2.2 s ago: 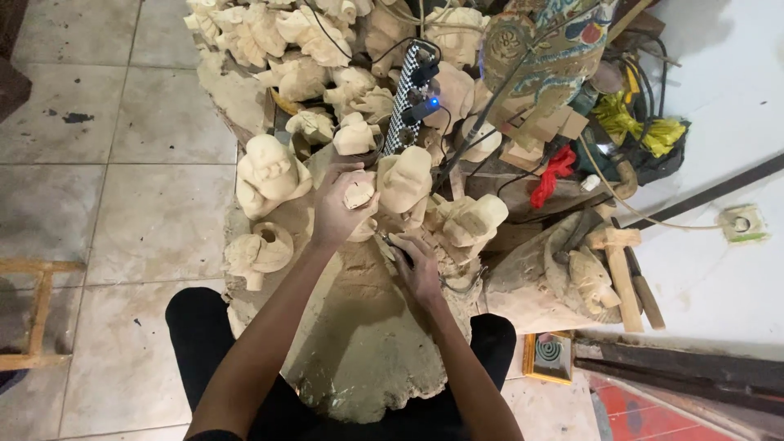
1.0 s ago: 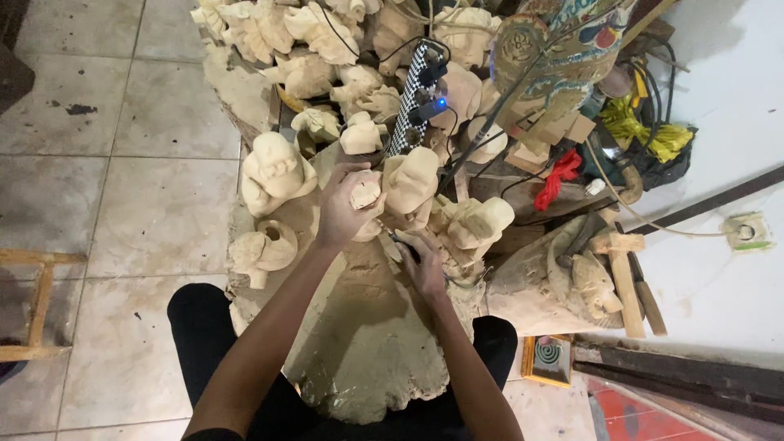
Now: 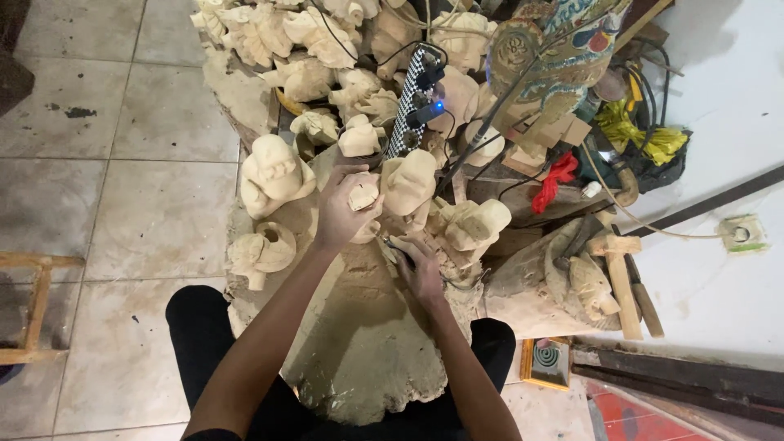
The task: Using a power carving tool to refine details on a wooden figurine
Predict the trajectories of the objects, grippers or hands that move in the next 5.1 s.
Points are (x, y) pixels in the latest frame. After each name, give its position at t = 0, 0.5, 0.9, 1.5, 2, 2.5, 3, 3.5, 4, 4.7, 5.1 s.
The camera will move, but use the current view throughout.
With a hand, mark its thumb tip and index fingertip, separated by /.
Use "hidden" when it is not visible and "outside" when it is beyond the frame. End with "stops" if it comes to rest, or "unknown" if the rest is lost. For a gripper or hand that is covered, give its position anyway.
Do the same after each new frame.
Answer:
pale wooden figurine: (364, 213) (364, 213) (363, 213) (362, 213) (348, 217) (351, 215) (353, 217) stops
left hand: (382, 196)/(373, 173) (381, 198)/(372, 175) (382, 196)/(372, 173) (381, 197)/(371, 173) (365, 187)/(357, 164) (372, 185)/(361, 159) (375, 185)/(365, 162) (375, 187)/(365, 162) (376, 188)/(367, 165) stops

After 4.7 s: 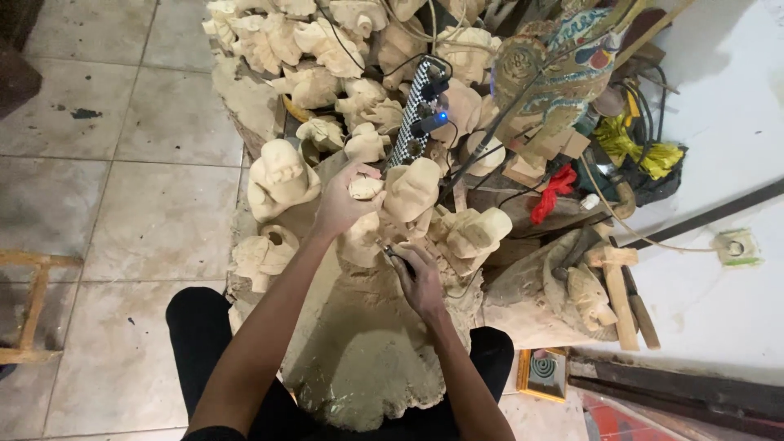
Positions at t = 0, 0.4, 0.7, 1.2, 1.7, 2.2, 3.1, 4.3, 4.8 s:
pale wooden figurine: (361, 224) (362, 224) (361, 225) (361, 226) (364, 228) (363, 227) (373, 221) (368, 222) (380, 228)
black rotary carving tool: (402, 261) (408, 258) (403, 262) (404, 247) (404, 243) (410, 252) (407, 253) (409, 236) (417, 239)
left hand: (384, 191)/(375, 169) (384, 196)/(375, 173) (385, 196)/(377, 174) (387, 201)/(380, 177) (390, 204)/(383, 182) (387, 200)/(378, 176) (394, 208)/(382, 189) (367, 191)/(379, 182) (378, 202)/(390, 195)
right hand: (392, 257)/(391, 251) (399, 253)/(397, 248) (392, 258)/(391, 251) (382, 249)/(393, 245) (382, 249)/(394, 242) (400, 250)/(401, 249) (390, 251)/(388, 248) (400, 231)/(402, 226) (411, 232)/(410, 225)

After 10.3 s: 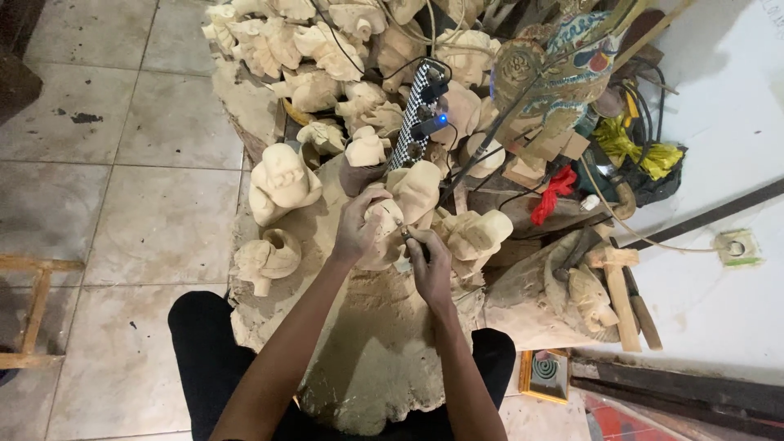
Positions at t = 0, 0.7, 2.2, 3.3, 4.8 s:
pale wooden figurine: (383, 230) (381, 229) (382, 228) (375, 222) (370, 220)
left hand: (379, 204)/(391, 195) (377, 207)/(389, 196) (379, 206)/(391, 195) (384, 248)/(385, 197) (402, 230)/(375, 185)

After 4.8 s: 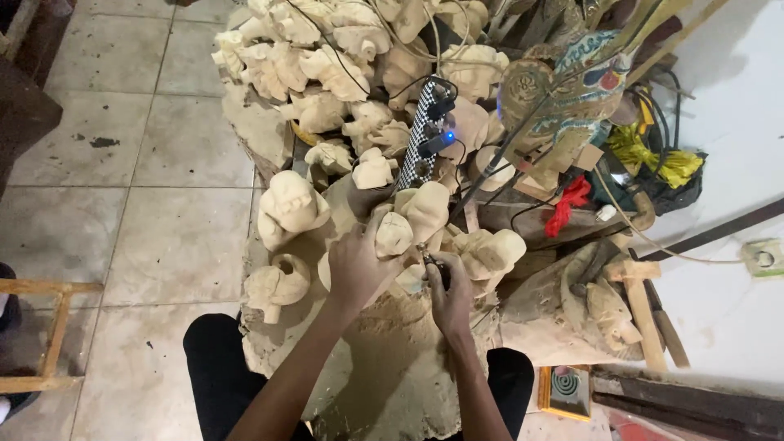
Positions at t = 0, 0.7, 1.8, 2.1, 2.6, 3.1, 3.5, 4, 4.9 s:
pale wooden figurine: (380, 247) (388, 255) (378, 268) stops
black rotary carving tool: (439, 269) (432, 262) (425, 275) stops
left hand: (413, 257)/(384, 211) (408, 272)/(396, 211) (391, 288)/(391, 231) (397, 283)/(394, 232) (394, 277)/(389, 228) (397, 280)/(389, 229) stops
right hand: (430, 264)/(431, 256) (426, 256)/(428, 248) (415, 267)/(417, 256) (412, 268)/(415, 257) stops

